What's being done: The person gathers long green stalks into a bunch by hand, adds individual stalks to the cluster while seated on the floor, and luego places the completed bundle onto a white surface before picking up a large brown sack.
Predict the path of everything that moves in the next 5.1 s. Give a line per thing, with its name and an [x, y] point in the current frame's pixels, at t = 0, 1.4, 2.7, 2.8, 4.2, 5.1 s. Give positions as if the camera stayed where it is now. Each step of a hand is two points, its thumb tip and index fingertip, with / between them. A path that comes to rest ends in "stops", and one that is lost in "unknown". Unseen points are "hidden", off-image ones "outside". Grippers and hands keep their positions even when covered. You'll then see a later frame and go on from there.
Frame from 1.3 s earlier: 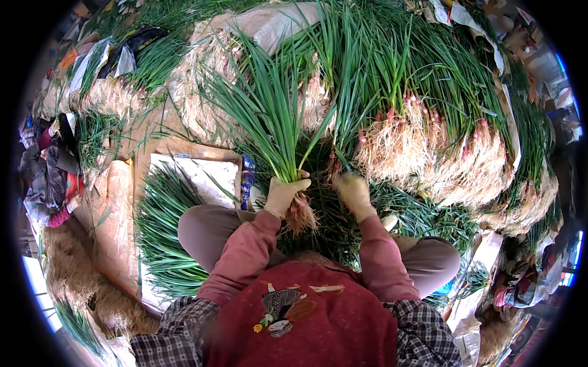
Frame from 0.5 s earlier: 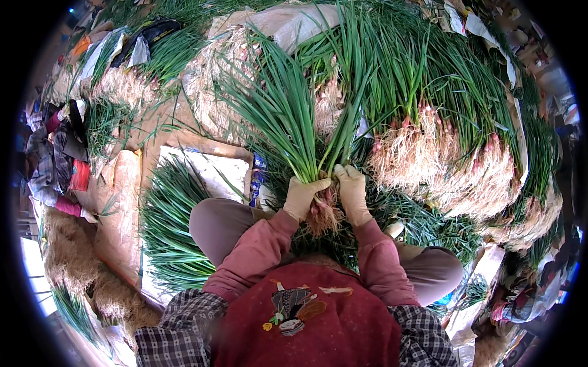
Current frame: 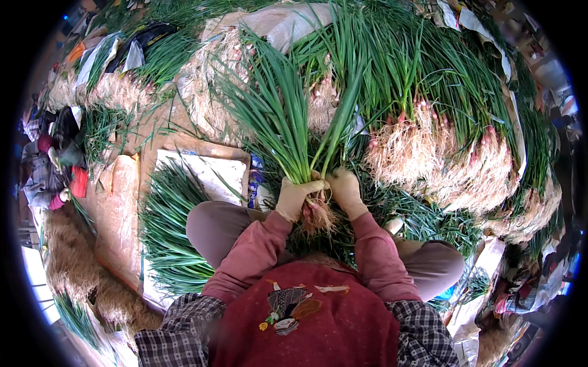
bunch of green garlic stalks: [292, 158] [278, 140] [284, 139] [284, 139] [292, 141] [304, 145]
green garlic stalk: hidden hidden [351, 93] [338, 104] [329, 120] [354, 139]
left hand: [320, 182]/[321, 176] [310, 171]/[309, 148] [316, 167]/[315, 152] [313, 168]/[315, 154] [319, 170]/[322, 163] [325, 179]/[331, 163]
right hand: [328, 181]/[333, 182] [338, 125]/[342, 113] [355, 126]/[359, 130] [339, 144]/[341, 148] [321, 150]/[320, 154] [341, 180]/[342, 177]

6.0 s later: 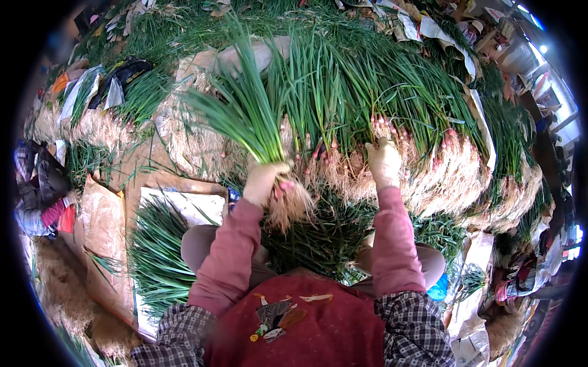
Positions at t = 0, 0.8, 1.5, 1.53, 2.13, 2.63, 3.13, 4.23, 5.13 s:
bunch of green garlic stalks: [263, 140] [279, 166] [279, 165] [279, 166] [273, 162] [277, 156] [291, 164] [284, 168] [275, 165]
green garlic stalk: [375, 106] [319, 139] hidden hidden hidden hidden hidden hidden hidden
green garlic stalk: hidden hidden hidden hidden hidden [370, 97] [332, 153] [317, 153] hidden
left hand: [283, 168]/[285, 164] [299, 197]/[303, 194] [301, 193]/[302, 185] [300, 193]/[301, 186] [297, 191]/[295, 179] [302, 187]/[303, 178] [312, 190]/[315, 183] [307, 194]/[310, 196] [299, 190]/[301, 181]
right hand: [367, 146]/[374, 147] [311, 169]/[309, 174] [340, 181]/[341, 180] [335, 188]/[336, 187] [339, 182]/[343, 185] [371, 121]/[380, 123] [324, 192]/[327, 200] [313, 172]/[306, 172] [332, 148]/[330, 150]

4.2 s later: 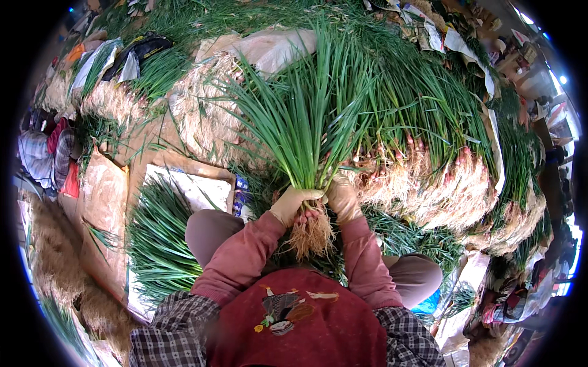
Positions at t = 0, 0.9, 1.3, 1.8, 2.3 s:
green garlic stalk: hidden [356, 124] [350, 143] [349, 152] hidden
left hand: [323, 193]/[325, 195] [316, 188]/[318, 179] [319, 190]/[322, 183] [321, 193]/[325, 179] [322, 193]/[325, 192]
right hand: [331, 171]/[323, 170] [353, 150]/[351, 152] [334, 189]/[338, 189] [336, 191]/[338, 196] [326, 183]/[325, 184]

